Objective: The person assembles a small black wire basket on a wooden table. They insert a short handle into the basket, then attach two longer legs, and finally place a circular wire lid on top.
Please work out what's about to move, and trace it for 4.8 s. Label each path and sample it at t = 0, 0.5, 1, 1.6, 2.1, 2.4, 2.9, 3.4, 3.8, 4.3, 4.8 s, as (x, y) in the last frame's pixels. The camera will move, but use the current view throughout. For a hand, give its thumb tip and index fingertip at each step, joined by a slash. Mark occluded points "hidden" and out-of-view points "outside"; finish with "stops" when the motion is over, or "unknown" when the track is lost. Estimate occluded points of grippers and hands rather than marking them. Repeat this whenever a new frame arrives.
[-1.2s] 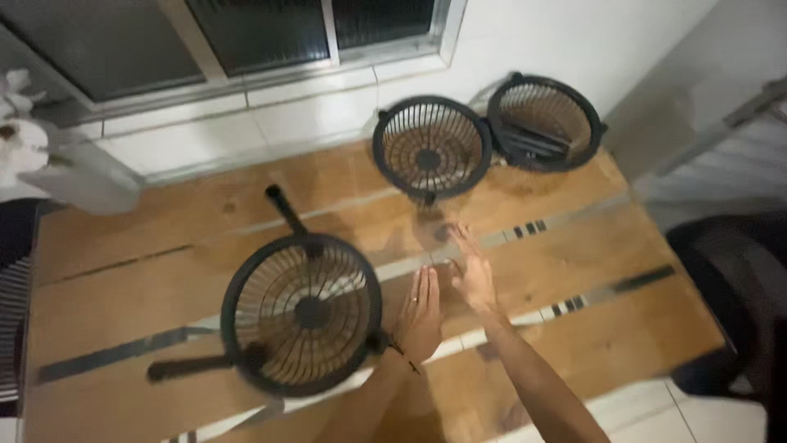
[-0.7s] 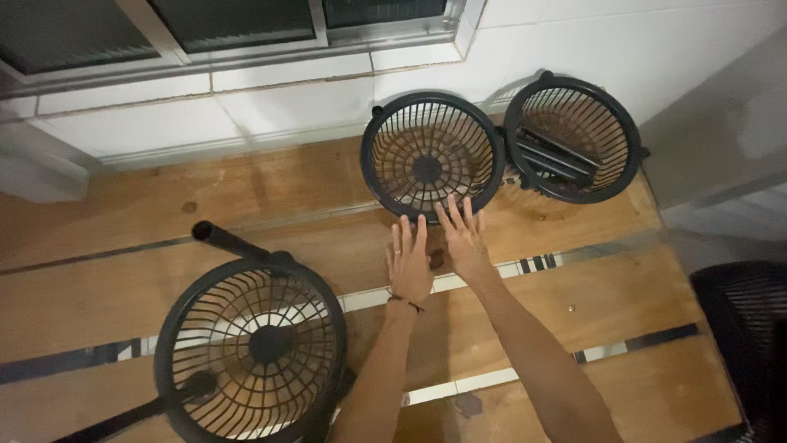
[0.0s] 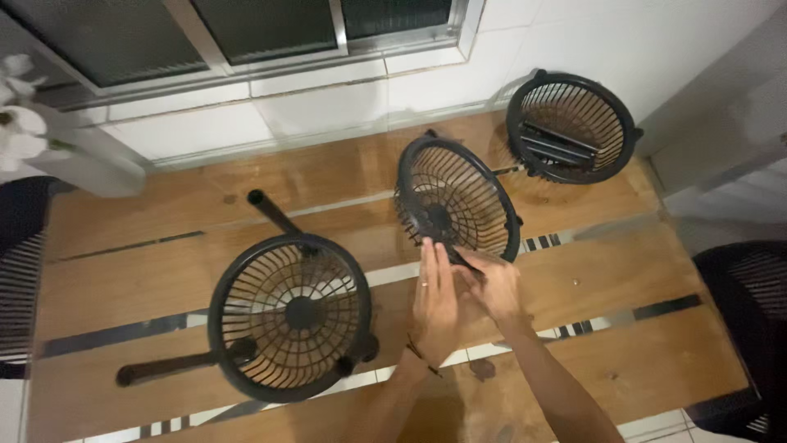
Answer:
round black wire basket: (456, 204) (373, 207) (200, 256) (312, 201) (316, 164) (341, 187) (344, 221) (326, 218) (290, 202) (277, 219) (310, 207)
left hand: (459, 290)/(438, 245) (320, 381)/(287, 330) (170, 421)/(117, 380) (234, 276)/(270, 242) (237, 273)/(242, 244) (256, 280)/(269, 250) (256, 297)/(267, 261) (245, 300)/(256, 261) (226, 298)/(243, 265) (177, 251)/(213, 244) (178, 336)/(134, 245)
right hand: (457, 266)/(460, 245) (365, 344)/(374, 312) (223, 410)/(221, 379) (262, 419)/(239, 407) (292, 435)/(252, 402) (262, 432)/(200, 417) (168, 272)/(56, 183) (235, 246)/(189, 153) (417, 274)/(437, 204) (315, 410)/(278, 365) (364, 293)/(368, 270)

